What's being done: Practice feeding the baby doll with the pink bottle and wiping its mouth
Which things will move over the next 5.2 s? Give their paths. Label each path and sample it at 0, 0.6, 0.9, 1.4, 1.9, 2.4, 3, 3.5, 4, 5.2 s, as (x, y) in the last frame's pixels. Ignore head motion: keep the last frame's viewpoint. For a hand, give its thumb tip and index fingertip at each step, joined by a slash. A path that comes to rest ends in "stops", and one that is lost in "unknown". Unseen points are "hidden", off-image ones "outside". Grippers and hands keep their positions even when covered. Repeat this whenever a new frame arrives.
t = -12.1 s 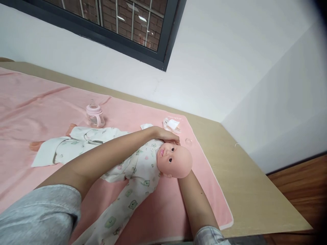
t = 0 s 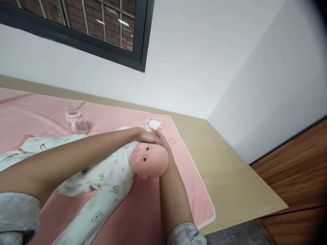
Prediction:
baby doll in white pajamas: (106, 168) (112, 168) (96, 168) stops
white wipe: (155, 125) (155, 125) (155, 125) (156, 129) (129, 132) (98, 130) (95, 122) (115, 152) (123, 156) (126, 149)
left hand: (166, 143)/(161, 149) (167, 146)/(163, 147) (157, 130)/(155, 130) (139, 125)/(140, 128) (135, 136)/(140, 124) (125, 137)/(130, 133) (120, 118)/(122, 117) (134, 154)/(136, 155) (138, 158)/(139, 161) (139, 150)/(143, 152)
right hand: (155, 131)/(151, 133) (159, 130)/(156, 128) (161, 129)/(158, 126) (162, 127)/(163, 127) (145, 131)/(147, 128) (128, 128)/(132, 124) (133, 125)/(141, 118) (153, 137)/(154, 133) (154, 136)/(156, 134) (157, 135)/(157, 134)

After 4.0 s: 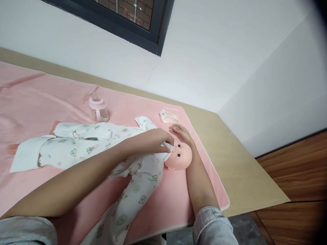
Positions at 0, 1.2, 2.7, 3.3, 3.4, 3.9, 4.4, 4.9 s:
white wipe: (167, 149) (166, 142) (171, 145) (167, 146) (167, 148) (168, 150) (166, 146) (167, 142)
left hand: (169, 150)/(169, 152) (169, 142)/(170, 144) (169, 142)/(174, 146) (166, 144)/(172, 146) (165, 146)/(171, 148) (167, 149)/(170, 151) (165, 144)/(168, 147) (164, 142)/(169, 142)

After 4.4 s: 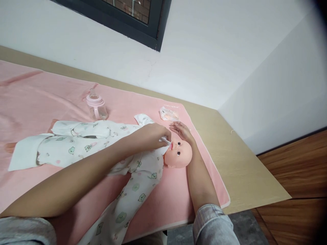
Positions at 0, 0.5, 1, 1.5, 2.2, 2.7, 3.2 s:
white wipe: (165, 144) (166, 140) (168, 140) (170, 143) (171, 143) (163, 132) (156, 122)
left hand: (164, 142)/(167, 145) (163, 140)/(168, 140) (166, 138)/(171, 140) (168, 138)/(174, 144) (169, 138)/(174, 143) (163, 128)/(167, 130) (157, 119)/(159, 120)
right hand: (175, 124)/(175, 123) (175, 124)/(175, 123) (175, 124)/(175, 123) (175, 124)/(175, 123) (175, 124)/(175, 123) (179, 121)/(177, 120) (166, 129)/(163, 131)

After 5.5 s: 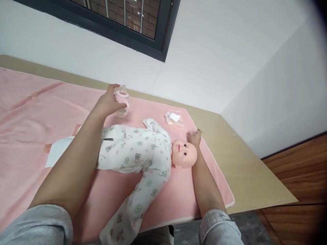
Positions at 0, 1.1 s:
pink baby bottle: (122, 102) (169, 118)
clear bottle cap: (192, 133) (179, 107)
left hand: (129, 104)/(116, 88) (168, 125)/(170, 101)
right hand: (189, 132)/(197, 128) (183, 118)/(189, 95)

